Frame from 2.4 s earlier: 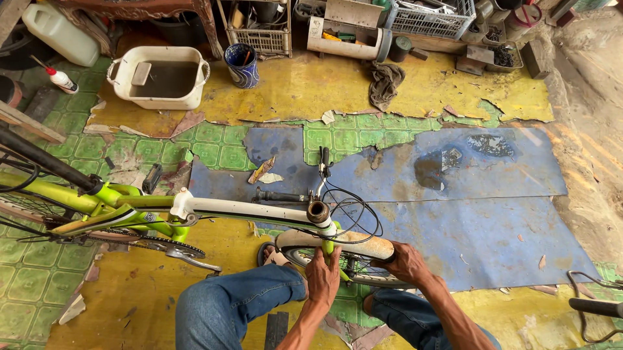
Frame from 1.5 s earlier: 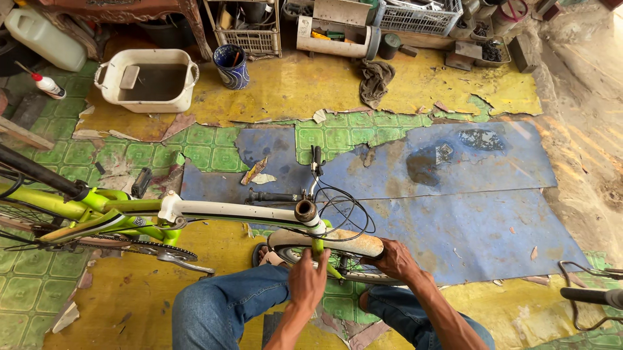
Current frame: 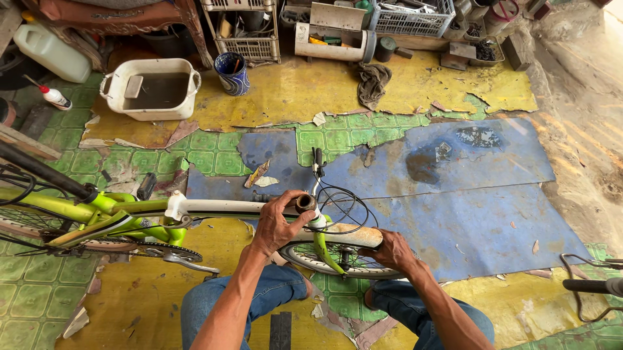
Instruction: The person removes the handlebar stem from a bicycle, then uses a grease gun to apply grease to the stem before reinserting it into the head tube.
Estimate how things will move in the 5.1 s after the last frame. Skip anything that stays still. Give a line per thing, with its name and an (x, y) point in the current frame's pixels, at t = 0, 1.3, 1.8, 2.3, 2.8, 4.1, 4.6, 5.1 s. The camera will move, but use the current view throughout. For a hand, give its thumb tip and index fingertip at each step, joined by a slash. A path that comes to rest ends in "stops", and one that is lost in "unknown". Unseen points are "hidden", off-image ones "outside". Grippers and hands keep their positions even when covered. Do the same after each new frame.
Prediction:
left hand: (313, 213)/(306, 197) (297, 181)/(301, 183) (315, 197)/(310, 198) (312, 183)/(311, 188) (306, 186)/(302, 187) (294, 160)/(297, 176) (325, 165)/(319, 161) (385, 139)/(368, 146)
right hand: (359, 251)/(365, 234) (365, 244)/(376, 218) (365, 244)/(376, 223) (364, 244)/(376, 217) (379, 238)/(388, 207) (383, 243)/(389, 213) (360, 176)/(363, 156) (452, 149)/(441, 144)

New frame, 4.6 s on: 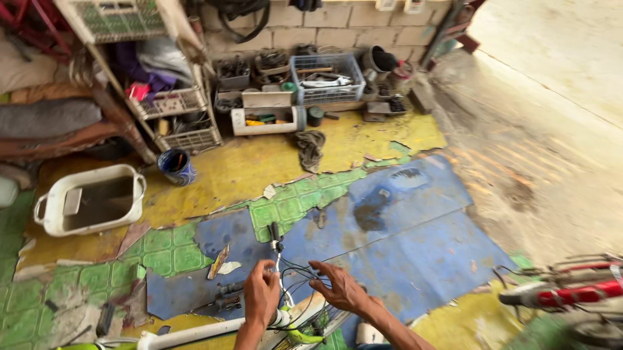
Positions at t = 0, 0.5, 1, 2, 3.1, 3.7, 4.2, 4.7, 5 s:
left hand: (279, 272)/(274, 267) (321, 262)/(309, 263) (425, 209)/(413, 209) (411, 123)/(401, 125) (359, 52)/(352, 58) (373, 59)/(367, 67) (389, 92)/(385, 100) (391, 87)/(386, 94) (383, 63)/(378, 70)
right hand: (310, 283)/(310, 261) (369, 268)/(363, 255) (485, 211)/(471, 204) (507, 121)/(499, 120) outside outside unknown

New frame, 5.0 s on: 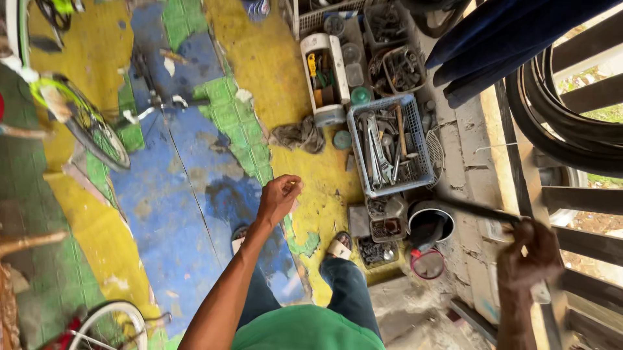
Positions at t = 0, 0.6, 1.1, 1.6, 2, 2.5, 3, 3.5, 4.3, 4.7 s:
black grease gun: (482, 211) (430, 184) (330, 175) (221, 161) (246, 117) (248, 117) (223, 117) (212, 124) (138, 98) (88, 35)
left hand: (302, 184)/(301, 181) (271, 232)/(271, 231) (204, 233)/(207, 229) (149, 213)/(154, 213) (180, 181)/(183, 180) (202, 201)/(205, 202) (201, 235)/(205, 234) (204, 211)/(202, 209) (151, 87)/(150, 86) (99, 26)/(89, 15)
right hand: (529, 225)/(523, 221) (462, 177)/(460, 175) (358, 169)/(352, 166) (250, 151)/(248, 149) (267, 109)/(258, 102) (257, 107)/(248, 100) (230, 104)/(220, 99) (220, 115)/(212, 111) (114, 78)/(95, 50) (105, 57)/(83, 23)

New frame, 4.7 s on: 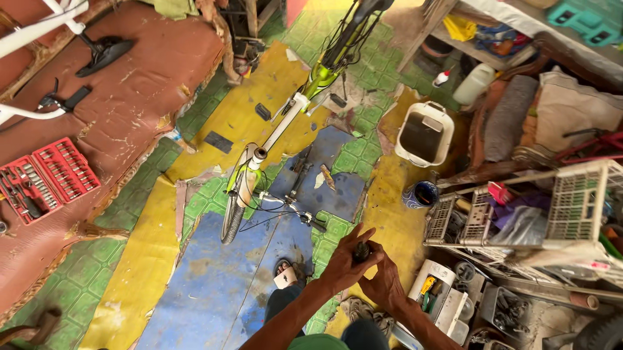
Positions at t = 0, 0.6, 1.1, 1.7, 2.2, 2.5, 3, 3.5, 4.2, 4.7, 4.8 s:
black grease gun: (361, 252) (358, 201) (346, 187) (327, 167) (323, 167) (324, 166) (323, 165) (331, 161) (325, 159) stops
left hand: (378, 260)/(372, 236) (372, 200)/(362, 189) (344, 193)/(337, 186) (295, 177)/(289, 175) (294, 174)/(290, 175) (293, 174)/(289, 175) (293, 176)/(290, 175) (289, 169)/(291, 167) (286, 167)/(292, 166) stops
right hand: (355, 270)/(365, 241) (359, 216)/(360, 196) (351, 191)/(348, 177) (332, 173)/(329, 160) (329, 173)/(326, 162) (330, 172)/(326, 160) (329, 174)/(325, 162) (335, 172)/(332, 158) (327, 170)/(326, 156) stops

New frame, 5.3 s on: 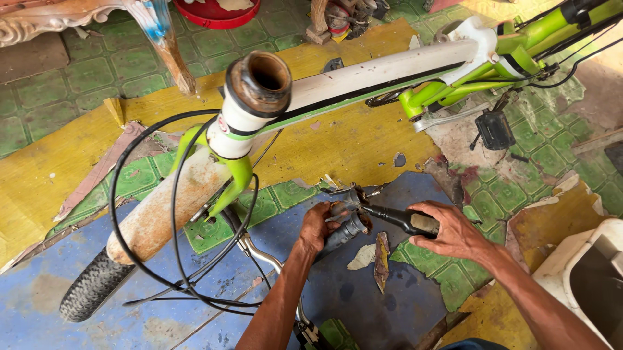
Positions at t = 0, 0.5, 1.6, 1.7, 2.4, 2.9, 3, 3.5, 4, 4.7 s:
black grease gun: (405, 220) (403, 214) (389, 212) (388, 212) (403, 225) (438, 221) (430, 224) (428, 227) hidden hidden
folding handlebar stem with handlebar: (345, 225) (347, 224) (348, 224) (348, 224) (343, 229) (336, 234) (336, 233) (341, 234) (344, 233) (343, 238)
left hand: (326, 202)/(338, 204) (327, 203)/(337, 205) (328, 201)/(337, 207) (328, 201)/(337, 206) (323, 205)/(334, 209) (324, 216)/(331, 218) (323, 217)/(330, 217) (324, 215)/(328, 218) (325, 215)/(329, 218) (326, 221)/(330, 220)
right hand: (413, 243)/(408, 210) (417, 236)/(410, 204) (405, 234)/(405, 205) (405, 234)/(403, 203) (403, 246)/(405, 221) (419, 222)/(434, 202) (410, 224)/(426, 202) (398, 260)/(400, 262) (373, 210)/(370, 199) (375, 211)/(370, 204)

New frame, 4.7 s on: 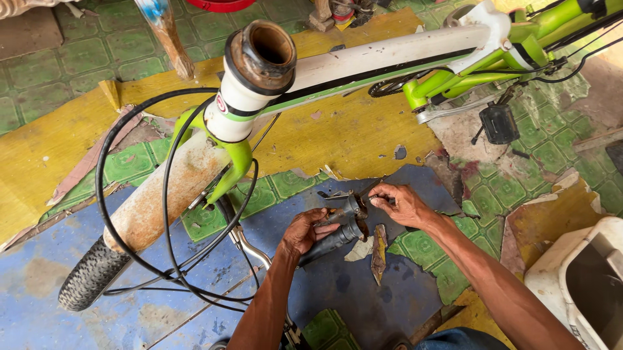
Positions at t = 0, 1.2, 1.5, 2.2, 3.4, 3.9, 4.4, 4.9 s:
right hand: (374, 202)/(369, 195) (372, 203)/(372, 206) (367, 197)/(368, 203) (370, 199)/(371, 204) (370, 197)/(381, 213) (374, 209)/(371, 203) stops

